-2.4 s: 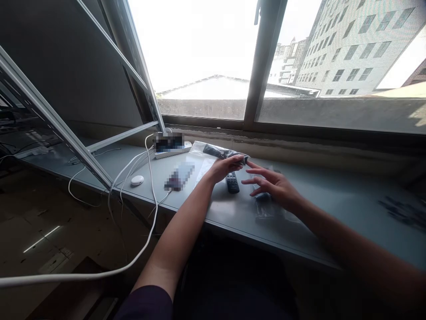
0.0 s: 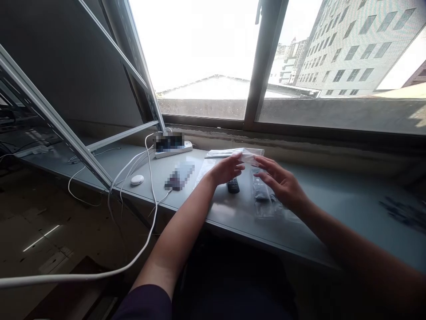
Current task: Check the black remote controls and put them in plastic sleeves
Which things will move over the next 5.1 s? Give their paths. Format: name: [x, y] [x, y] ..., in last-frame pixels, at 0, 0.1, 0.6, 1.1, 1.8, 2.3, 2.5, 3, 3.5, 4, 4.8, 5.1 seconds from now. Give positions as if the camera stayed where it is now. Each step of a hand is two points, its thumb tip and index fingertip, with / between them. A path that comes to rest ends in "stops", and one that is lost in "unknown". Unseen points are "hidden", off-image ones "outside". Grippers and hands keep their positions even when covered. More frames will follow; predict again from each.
black remote in clear plastic sleeve: [234, 154] [242, 150] [251, 153] [251, 173] [257, 176] [252, 184] [247, 183] stops
clear plastic sleeve: [203, 171] [203, 171] [203, 171] [203, 171] [203, 171] [203, 171] [203, 171] [203, 171] [202, 175] [205, 171] [236, 156] [235, 158]
right hand: [260, 175]/[254, 158] [264, 172]/[260, 153] [258, 184]/[263, 155] [271, 173]/[268, 154] [257, 176]/[251, 178] [246, 192]/[242, 183] [245, 195]/[240, 185] [246, 192]/[242, 186] [246, 192]/[239, 188] [249, 187]/[241, 188] [246, 194]/[236, 182] [249, 189]/[241, 180]

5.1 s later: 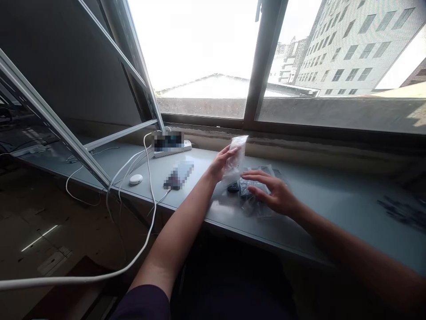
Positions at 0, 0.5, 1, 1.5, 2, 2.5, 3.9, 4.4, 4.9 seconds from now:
clear plastic sleeve: [235, 157] [235, 159] [240, 157] [241, 154] [236, 161] [227, 157] [236, 157] [236, 158] [219, 150]
left hand: [238, 149]/[239, 146] [230, 145]/[230, 141] [224, 144]/[225, 141] [216, 142]/[219, 141] [246, 158]/[250, 159] [239, 153]/[239, 155] [225, 147]/[235, 149] [228, 144]/[233, 146] [213, 146]/[214, 142]
right hand: [249, 188]/[240, 179] [252, 182]/[245, 175] [252, 178]/[249, 176] [261, 170]/[266, 155] [259, 174]/[252, 174] [260, 173]/[253, 162] [251, 181]/[246, 169] [248, 186]/[245, 163] [247, 188]/[241, 172]

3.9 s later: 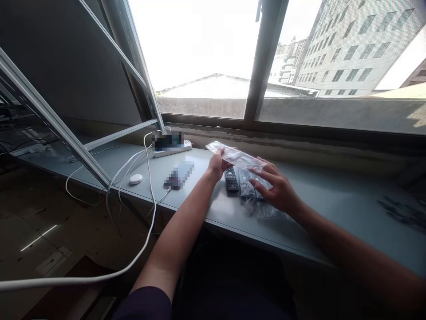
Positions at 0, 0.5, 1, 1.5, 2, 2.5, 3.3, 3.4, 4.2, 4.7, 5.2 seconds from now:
black remote control: [231, 180] [231, 180] [231, 180] [227, 178] [224, 183] [229, 168] [257, 156] [260, 159] [261, 165] [266, 164] [264, 167]
clear plastic sleeve: [236, 157] [235, 158] [219, 150] [222, 151] [223, 151] [220, 147] [224, 151] stops
left hand: [224, 147]/[235, 149] [228, 144]/[233, 146] [212, 146]/[213, 142] [216, 145]/[217, 143] [215, 146]/[214, 144] [212, 142]/[212, 139] [217, 145]/[217, 144] stops
right hand: [251, 182]/[245, 169] [248, 186]/[245, 164] [247, 188]/[241, 172] [236, 198]/[229, 183] [230, 204]/[226, 192] [245, 172]/[245, 173] [265, 171]/[260, 161] [268, 168]/[262, 163] [271, 159]/[262, 164] [274, 161]/[263, 161] [272, 162]/[260, 164]

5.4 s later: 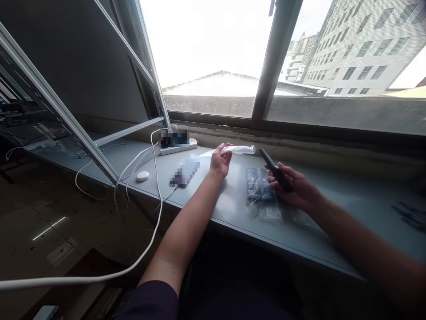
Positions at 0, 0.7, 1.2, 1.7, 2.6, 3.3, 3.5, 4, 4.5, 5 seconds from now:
black remote control: [276, 170] [281, 173] [282, 171] [280, 171] [273, 166] [277, 166] [275, 164] [271, 167] [269, 165] [262, 167]
clear plastic sleeve: [229, 150] [229, 149] [229, 150] [230, 150] [230, 151] [230, 151] [230, 149] [225, 149] [219, 151] [233, 151]
left hand: [224, 144]/[223, 143] [224, 144]/[223, 142] [224, 144]/[224, 142] [224, 144]/[224, 143] [225, 145]/[224, 143] [226, 145]/[224, 144] [225, 145]/[224, 144] [218, 143]/[219, 141] [210, 144]/[212, 140] [232, 144]/[235, 141]
right hand: [278, 164]/[269, 165] [278, 165]/[271, 162] [283, 162]/[270, 162] [280, 164]/[271, 159] [272, 172]/[273, 165] [271, 172]/[271, 165] [271, 171]/[270, 165] stops

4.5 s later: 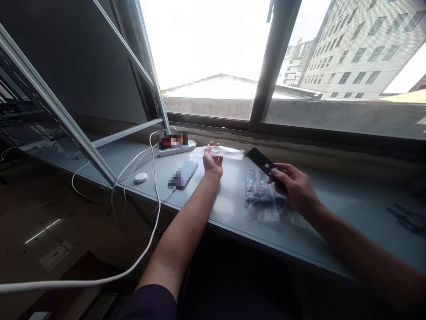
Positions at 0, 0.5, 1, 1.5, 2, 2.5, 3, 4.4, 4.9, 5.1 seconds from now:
black remote control: [267, 168] [261, 169] [261, 169] [257, 163] [261, 157] stops
clear plastic sleeve: [218, 153] [231, 153] [238, 156] [232, 152] [242, 146] [246, 152] stops
left hand: [209, 146]/[212, 142] [231, 146]/[233, 144] [250, 156]/[251, 156] [241, 149]/[240, 151] [248, 151]/[244, 158] [256, 161]/[253, 166] [254, 158]/[250, 165] [252, 156]/[248, 163] [250, 153]/[245, 162] [253, 155]/[245, 165]
right hand: [271, 170]/[272, 167] [269, 171]/[267, 171] [272, 166]/[272, 171] [274, 167]/[276, 167] [280, 164]/[282, 165] [277, 165]/[279, 166] [278, 164]/[280, 165] [281, 164]/[281, 164] stops

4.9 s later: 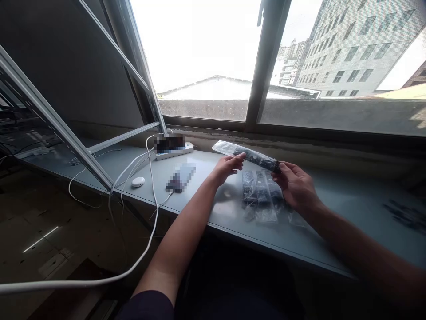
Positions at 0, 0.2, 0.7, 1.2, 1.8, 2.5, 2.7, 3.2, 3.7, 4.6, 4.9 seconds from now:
black remote control: [258, 159] [257, 160] [257, 161] [252, 162] [242, 165] [242, 164] [241, 163] [237, 157] [234, 155] [237, 159] [238, 160]
clear plastic sleeve: [245, 155] [245, 156] [245, 157] [240, 159] [233, 159] [236, 158] [236, 158] [235, 156] [234, 155] [236, 158] [236, 159]
left hand: [247, 154]/[242, 163] [249, 156]/[242, 166] [249, 156]/[243, 166] [242, 149]/[240, 158] [236, 147]/[230, 154] [255, 163]/[252, 168] [258, 166]/[254, 170] [261, 173]/[257, 179] [261, 170]/[253, 176] [264, 175]/[269, 175] [262, 170]/[268, 173]
right hand: [278, 163]/[279, 164] [277, 163]/[279, 164] [278, 163]/[279, 164] [272, 166]/[273, 166] [259, 181]/[258, 175] [259, 181]/[260, 176] [260, 180]/[262, 178] [260, 179]/[263, 180] [261, 177]/[263, 178] [257, 180]/[253, 173] [260, 177]/[259, 180]

